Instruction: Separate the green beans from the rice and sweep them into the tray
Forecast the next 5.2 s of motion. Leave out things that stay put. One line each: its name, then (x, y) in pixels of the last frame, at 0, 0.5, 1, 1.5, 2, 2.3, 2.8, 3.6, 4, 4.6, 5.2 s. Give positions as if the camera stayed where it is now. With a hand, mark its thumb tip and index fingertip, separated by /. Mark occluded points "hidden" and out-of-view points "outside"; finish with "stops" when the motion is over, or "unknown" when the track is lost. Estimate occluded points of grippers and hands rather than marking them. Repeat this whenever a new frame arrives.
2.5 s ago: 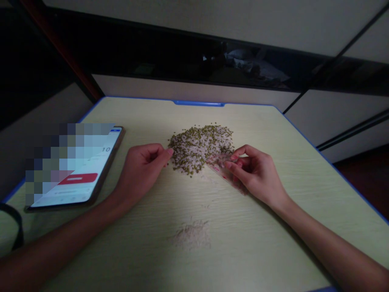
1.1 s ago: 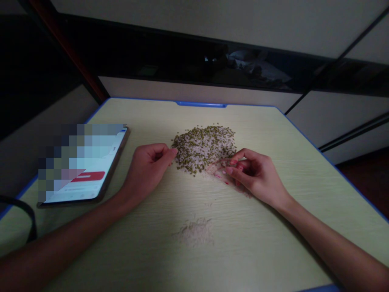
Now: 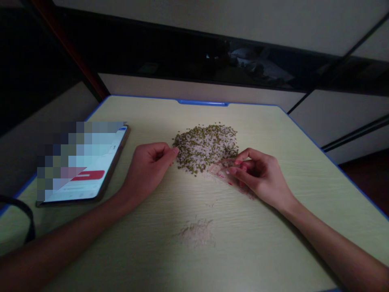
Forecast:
right hand: (228, 173)/(237, 169) (228, 174)/(235, 169) (228, 169)/(237, 166) (227, 168)/(233, 166) (226, 168)/(232, 166) (225, 171)/(231, 168) (224, 173)/(230, 170) (224, 169)/(226, 167) (223, 168)/(224, 165) stops

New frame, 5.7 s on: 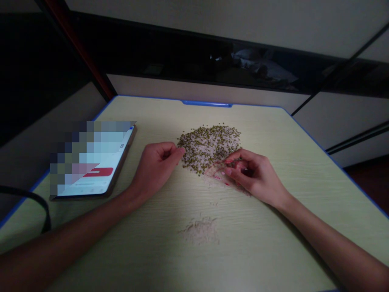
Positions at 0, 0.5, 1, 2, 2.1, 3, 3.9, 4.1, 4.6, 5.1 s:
clear pink plastic protractor: (227, 175) (227, 176) (224, 172) (223, 174) (223, 174) (219, 176) (203, 206) (202, 211) (204, 199) (259, 211)
right hand: (226, 172)/(226, 168) (224, 170)/(225, 167) (223, 167)/(225, 164) (223, 170)/(223, 167) (223, 170)/(224, 167) (218, 171)/(217, 167) (205, 208)/(200, 199) (205, 211)/(200, 202) (206, 202)/(201, 193) (255, 202)/(262, 197)

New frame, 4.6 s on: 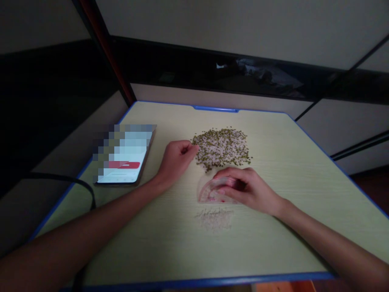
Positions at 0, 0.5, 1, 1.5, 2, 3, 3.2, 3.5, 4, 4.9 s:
clear pink plastic protractor: (216, 191) (264, 202) (225, 205) (197, 210) (199, 242) (201, 251) (201, 250) (202, 250) (196, 262) (234, 184)
small pile of white rice: (215, 219) (215, 219) (215, 219) (210, 224) (213, 251) (212, 261) (212, 261) (212, 261) (211, 270) (223, 259)
right hand: (218, 193)/(213, 185) (261, 194)/(267, 191) (227, 198)/(236, 197) (193, 210)/(191, 201) (195, 244)/(188, 230) (197, 256)/(192, 240) (197, 256)/(193, 239) (196, 256)/(192, 239) (191, 276)/(187, 253) (231, 184)/(229, 177)

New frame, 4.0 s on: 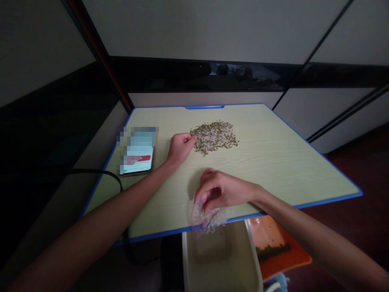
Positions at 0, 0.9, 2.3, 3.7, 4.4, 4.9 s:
clear pink plastic protractor: (204, 212) (225, 160) (213, 202) (214, 208) (215, 209) (216, 205)
small pile of white rice: (216, 220) (224, 212) (223, 217) (224, 219) (227, 221) hidden
right hand: (201, 219)/(197, 208) (222, 160)/(221, 157) (212, 199)/(210, 196) (211, 208)/(209, 202) (211, 211)/(210, 204) (214, 210)/(212, 202)

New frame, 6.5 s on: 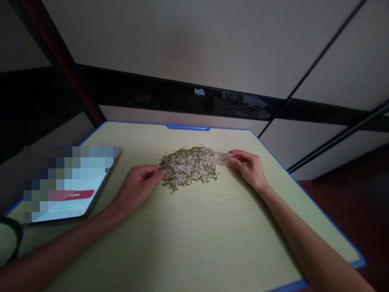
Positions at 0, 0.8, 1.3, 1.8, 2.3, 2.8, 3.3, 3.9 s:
clear pink plastic protractor: (227, 160) (226, 161) (226, 162) (226, 165) (222, 167) (211, 169) (198, 171) (184, 178)
right hand: (228, 158)/(227, 155) (227, 160)/(225, 157) (228, 161)/(225, 159) (228, 163)/(226, 161) (223, 165)/(221, 164) (213, 168)/(211, 166) (199, 171)/(197, 169) (187, 177)/(184, 175)

